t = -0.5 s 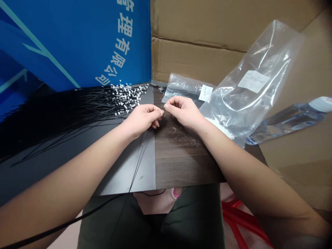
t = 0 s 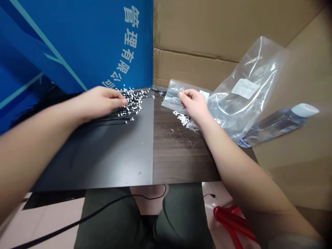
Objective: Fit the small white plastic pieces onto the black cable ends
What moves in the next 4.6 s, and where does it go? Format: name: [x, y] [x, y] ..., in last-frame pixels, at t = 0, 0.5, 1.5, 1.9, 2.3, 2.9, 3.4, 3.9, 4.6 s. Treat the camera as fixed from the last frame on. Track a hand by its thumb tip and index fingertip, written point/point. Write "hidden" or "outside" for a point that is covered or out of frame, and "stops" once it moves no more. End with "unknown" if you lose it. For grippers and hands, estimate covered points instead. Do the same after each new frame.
thin black cable: hidden hidden [152, 90] [168, 56] [188, 130] [185, 156] [178, 159] stops
right hand: [180, 95]/[181, 99] [178, 105]/[177, 107] [156, 96]/[156, 95] [184, 4]/[182, 19] [201, 38]/[204, 57] [162, 102]/[167, 107] [163, 101]/[165, 104] stops

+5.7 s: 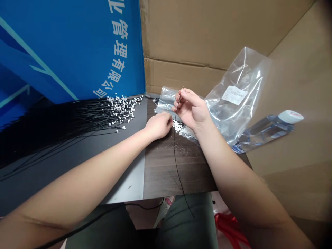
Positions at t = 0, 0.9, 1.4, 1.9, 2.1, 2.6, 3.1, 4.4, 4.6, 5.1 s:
thin black cable: [175, 156] [167, 166] [168, 166] [167, 166] [167, 165] [167, 165] [167, 166] [171, 166] stops
small white plastic piece: hidden [148, 116] [147, 116] [148, 117] [148, 116] [149, 118] [149, 119] [148, 136] [148, 134] [148, 127]
left hand: [173, 124]/[170, 126] [152, 118]/[149, 115] [149, 118]/[149, 112] [152, 118]/[150, 114] [152, 118]/[149, 115] [152, 120]/[148, 116] [153, 121]/[149, 118] [149, 127]/[148, 128] [150, 134]/[148, 133] [149, 134]/[147, 136]
right hand: [179, 89]/[182, 96] [154, 113]/[159, 115] [148, 119]/[153, 121] [148, 118]/[154, 121] [148, 118]/[154, 121] [149, 118]/[153, 120] [147, 119]/[152, 120] [154, 116]/[157, 118] stops

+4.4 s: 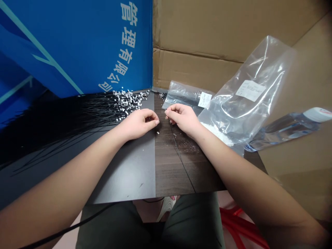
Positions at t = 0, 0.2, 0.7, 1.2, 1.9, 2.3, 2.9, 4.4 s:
small white plastic piece: [158, 133] [158, 130] [158, 123] [159, 115] stops
left hand: [159, 123]/[157, 124] [160, 130]/[157, 130] [159, 131]/[156, 132] [160, 117]/[155, 114] [162, 118]/[158, 115] [163, 118]/[158, 115] [161, 117]/[158, 119] [160, 116]/[158, 118]
right hand: [165, 112]/[167, 114] [164, 112]/[167, 115] [163, 113]/[167, 115] [162, 113]/[165, 116] [161, 116]/[163, 118] [161, 116]/[163, 118] [162, 116]/[164, 119] [159, 121]/[161, 123]

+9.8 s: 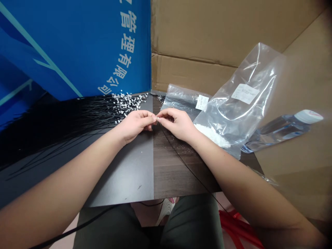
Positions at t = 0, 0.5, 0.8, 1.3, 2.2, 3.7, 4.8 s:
thin black cable: [186, 165] [175, 168] [165, 170] [162, 170] [164, 169] [155, 170] [155, 170]
right hand: [159, 119]/[158, 120] [160, 115]/[163, 115] [159, 115]/[163, 115] [160, 118]/[163, 120] [162, 120]/[164, 121] stops

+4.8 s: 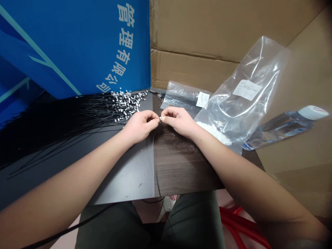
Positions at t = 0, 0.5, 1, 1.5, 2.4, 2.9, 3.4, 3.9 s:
thin black cable: [156, 168] [154, 167] [146, 165] [140, 167] [140, 167] [140, 168] [141, 168] [143, 166]

